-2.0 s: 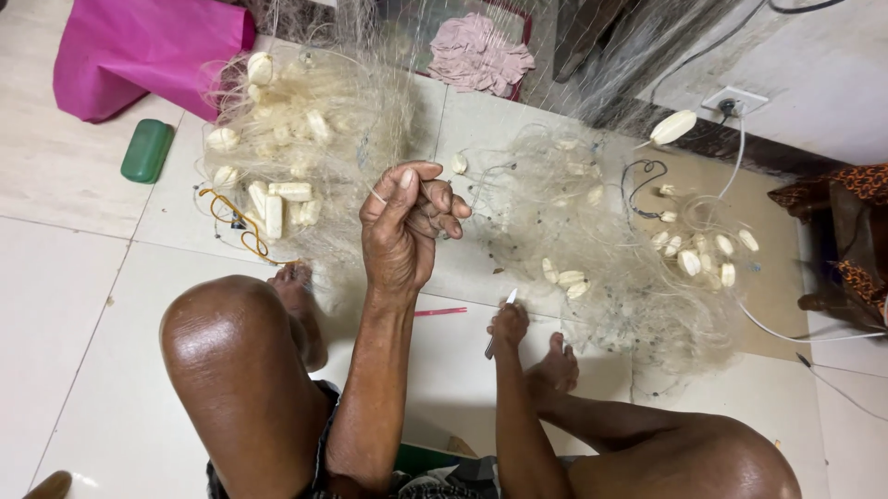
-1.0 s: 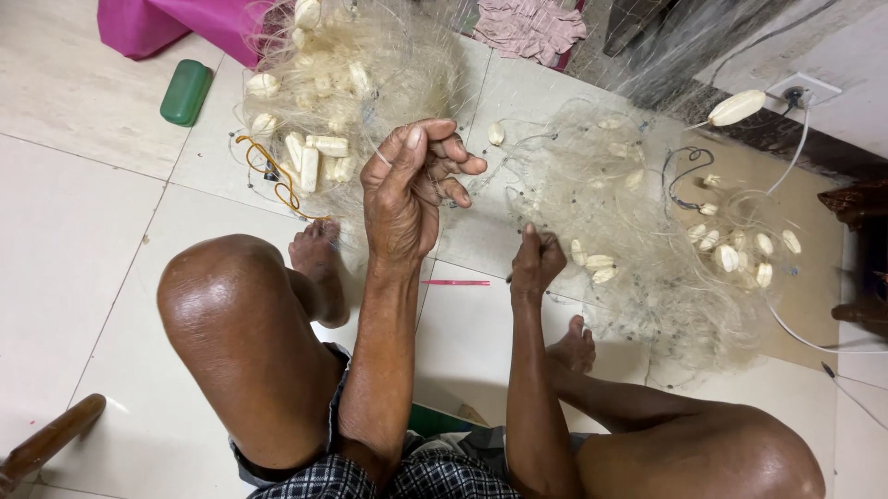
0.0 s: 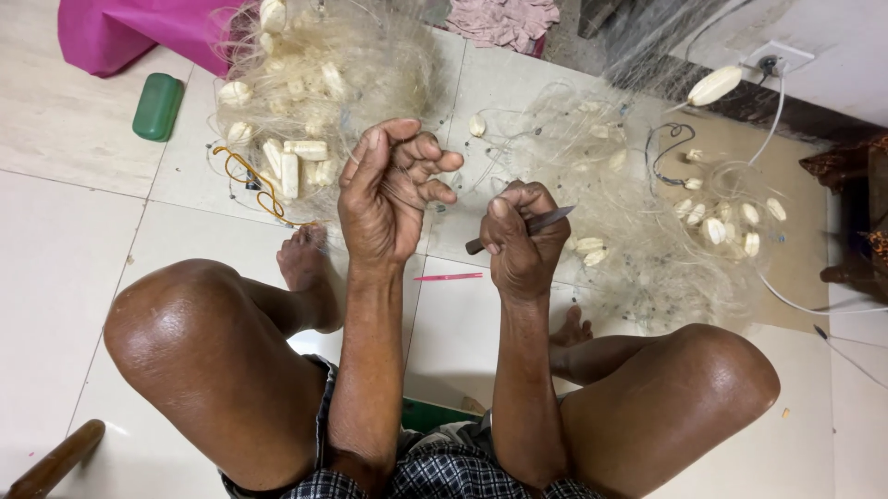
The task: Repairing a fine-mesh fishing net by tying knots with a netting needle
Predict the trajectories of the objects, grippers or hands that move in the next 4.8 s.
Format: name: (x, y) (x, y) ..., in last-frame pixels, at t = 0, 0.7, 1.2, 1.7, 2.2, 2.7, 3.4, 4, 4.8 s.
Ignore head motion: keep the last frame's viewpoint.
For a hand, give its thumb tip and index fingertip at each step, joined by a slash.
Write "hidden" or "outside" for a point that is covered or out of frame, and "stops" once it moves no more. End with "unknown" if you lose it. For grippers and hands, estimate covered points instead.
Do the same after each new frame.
small knife with dark handle: (520, 229) (563, 240) (578, 253) (612, 261) (593, 243) (590, 240) hidden hidden hidden
fine-mesh fishing net with floats: (413, 159) (426, 182) (436, 195) (430, 196) (447, 194) (455, 200) (439, 181) (425, 158) (411, 149)
left hand: (374, 139)/(409, 123) (357, 133)/(392, 121) (351, 140)/(387, 129) (362, 141)/(404, 133) (397, 145)/(441, 140) (408, 151)/(456, 148) (403, 149)/(454, 140) (403, 140)/(450, 136) (391, 153)/(431, 146)
right hand: (499, 202)/(501, 200) (545, 214)/(549, 215) (554, 226)/(560, 226) (602, 231)/(608, 233) (588, 208)/(585, 212) (584, 204)/(582, 207) (423, 343)/(419, 334) (398, 398)/(409, 400) (411, 323)/(416, 323)

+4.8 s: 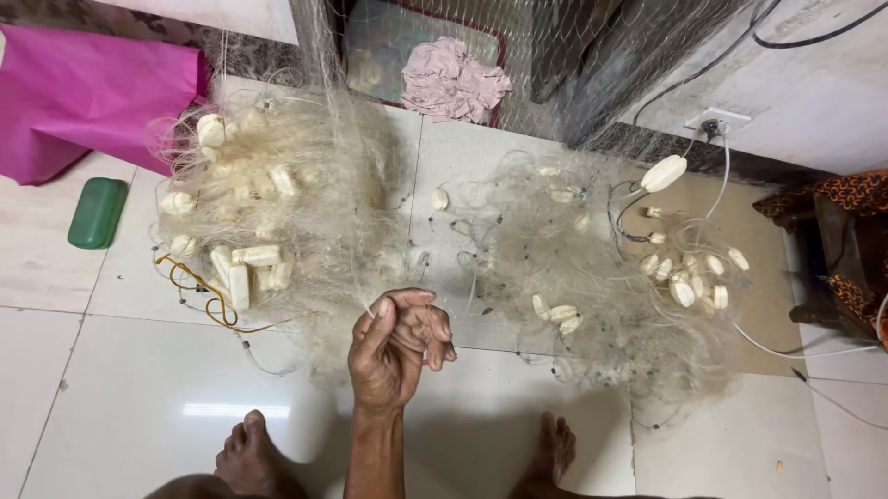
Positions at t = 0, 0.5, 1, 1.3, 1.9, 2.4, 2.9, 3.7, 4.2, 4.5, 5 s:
small knife with dark handle: hidden hidden hidden (511, 392) (589, 425) (611, 449) (614, 448) (581, 448) (523, 455) stops
fine-mesh fishing net with floats: (405, 298) (414, 319) (433, 373) (451, 402) (462, 381) (492, 409) (493, 408) (487, 440) (502, 454) stops
left hand: (385, 304)/(426, 292) (398, 317)/(441, 304) (395, 363)/(454, 340) (393, 389)/(461, 367) (421, 390)/(478, 363) (470, 396)/(486, 365) (488, 406)/(490, 385) (487, 452)/(489, 430) (489, 470)/(490, 454) (499, 471)/(496, 456) (504, 469)/(503, 458)
right hand: (410, 418)/(414, 411) (407, 427)/(405, 416) (428, 442)/(420, 426) (480, 363)/(492, 370) (622, 389)/(615, 391) (665, 430)/(655, 431) (659, 426)/(648, 422) (583, 415)/(546, 419) (529, 466)/(514, 475) (531, 472)/(511, 481) (528, 465)/(518, 485)

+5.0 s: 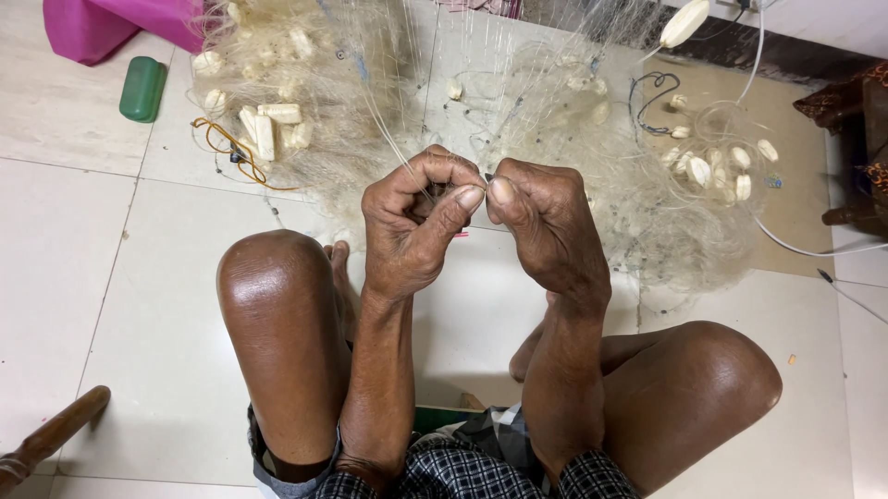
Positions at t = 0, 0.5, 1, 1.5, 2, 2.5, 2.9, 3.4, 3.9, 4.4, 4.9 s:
small knife with dark handle: (491, 182) (495, 185) (493, 183) (492, 185) (517, 205) (539, 223) (535, 211) (545, 215) (549, 218) (550, 217) (531, 229)
fine-mesh fishing net with floats: (481, 180) (485, 182) (486, 183) (486, 185) (486, 189) (455, 163) (454, 161) (473, 178) (456, 173) (445, 167) (456, 179)
left hand: (477, 190)/(477, 187) (477, 194)/(480, 190) (477, 191)/(480, 188) (473, 193)/(477, 189) (484, 198)/(488, 200) (411, 154)/(426, 149) (421, 164)/(433, 148) (464, 193)/(461, 176) (438, 177)/(439, 170) (422, 171)/(429, 164) (441, 184)/(444, 178)
right hand: (499, 179)/(494, 227) (503, 180)/(496, 233) (504, 183)/(500, 229) (507, 186)/(494, 232) (503, 199)/(500, 247) (525, 163)/(534, 158) (511, 180)/(509, 176) (537, 193)/(533, 187) (544, 197)/(542, 188) (541, 188)/(537, 182) (558, 193)/(519, 194)

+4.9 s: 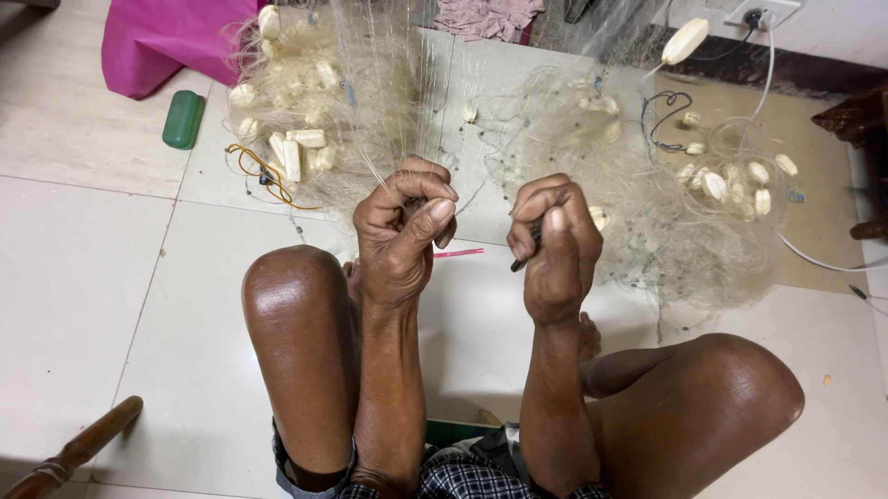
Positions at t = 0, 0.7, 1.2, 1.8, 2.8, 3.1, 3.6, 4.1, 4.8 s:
small knife with dark handle: (534, 243) (544, 218) hidden hidden hidden (592, 252) (563, 250) (566, 248) (546, 241)
fine-mesh fishing net with floats: (461, 197) (472, 200) (480, 201) (479, 207) (446, 200) (438, 197) (431, 193) (433, 189) (439, 195)
left hand: (446, 202)/(449, 196) (467, 209)/(470, 203) (476, 209)/(476, 207) (475, 216)/(475, 215) (387, 175)/(418, 156) (371, 169)/(403, 150) (362, 166)/(389, 147) (357, 165)/(384, 147) (413, 183)/(419, 170)
right hand: (558, 207)/(522, 209) (475, 211)/(472, 235) (498, 198)/(481, 244) (483, 213)/(482, 263) (502, 208)/(496, 199) (538, 193)/(533, 192) (567, 187)/(565, 187) (572, 186)/(571, 186) (556, 188)/(555, 191)

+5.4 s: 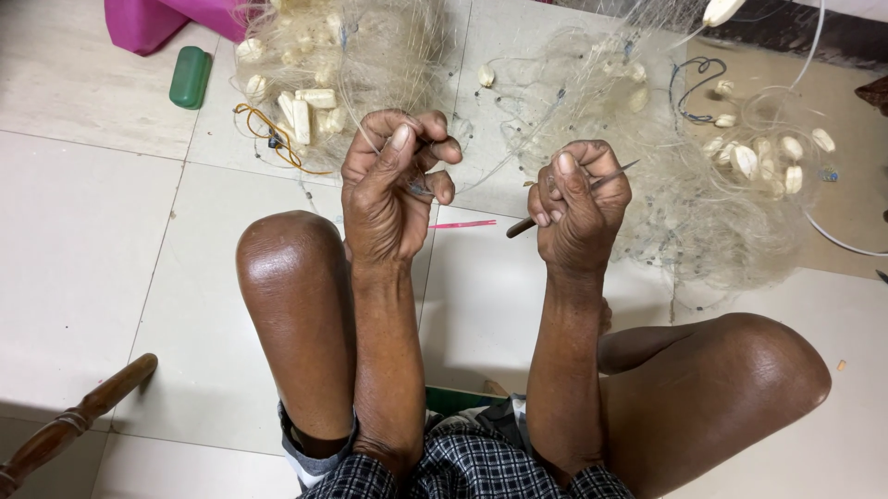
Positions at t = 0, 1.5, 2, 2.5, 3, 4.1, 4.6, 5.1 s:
small knife with dark handle: (573, 197) (482, 282) (469, 273) stops
pink netting needle: (462, 225) (462, 225) (462, 225) (445, 214) (463, 226) (444, 89) (436, 57) (451, 53)
fine-mesh fishing net with floats: (441, 159) (413, 146) (403, 142) (389, 118) (387, 114) (398, 114) (410, 110) (412, 111)
left hand: (402, 131)/(410, 128) (380, 127)/(387, 122) (378, 134)/(385, 128) (378, 123)/(385, 118) (375, 120)/(382, 115) (399, 129)/(401, 116) stops
right hand: (567, 158)/(565, 158) (486, 274)/(479, 276) (478, 245)/(481, 239) (465, 234)/(467, 226) (478, 232)/(477, 225) (589, 86)/(575, 69) (553, 73)/(547, 55) (554, 67)/(545, 52)

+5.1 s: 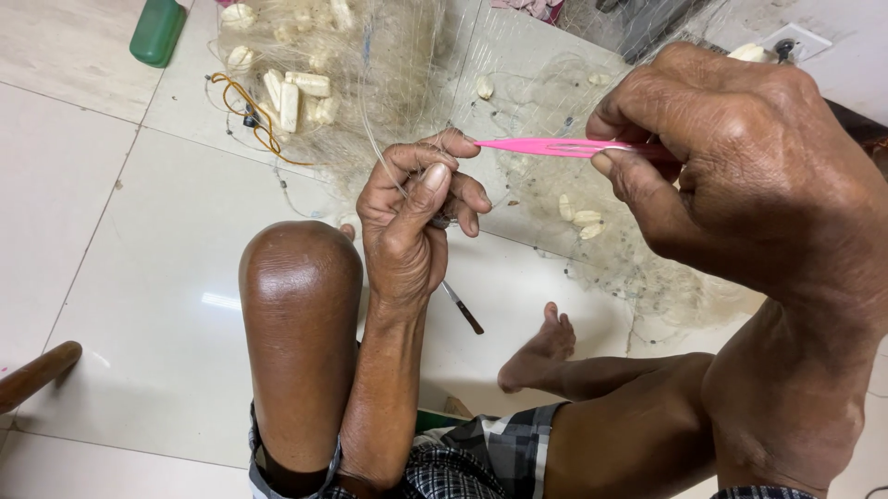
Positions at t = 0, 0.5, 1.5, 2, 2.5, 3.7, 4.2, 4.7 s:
pink netting needle: (566, 147) (551, 154) (570, 170) (567, 160) (575, 159) (678, 105) (664, 216) (615, 235)
fine-mesh fishing net with floats: (454, 158) (449, 159) (453, 161) (454, 159) (454, 159) (462, 165) (466, 167) (482, 174)
left hand: (440, 176)/(443, 167) (440, 176)/(447, 165) (439, 177)/(446, 167) (443, 177)/(446, 169) (443, 178)/(449, 170) (449, 181)/(454, 175) (450, 177)/(459, 172) (460, 182)/(470, 179)
right hand: (625, 150)/(623, 135) (636, 159)/(623, 137) (633, 178)/(628, 161) (638, 167)/(633, 149) (630, 175)/(631, 144) (704, 144)/(707, 135) (673, 215)/(636, 214) (571, 204)/(569, 186)

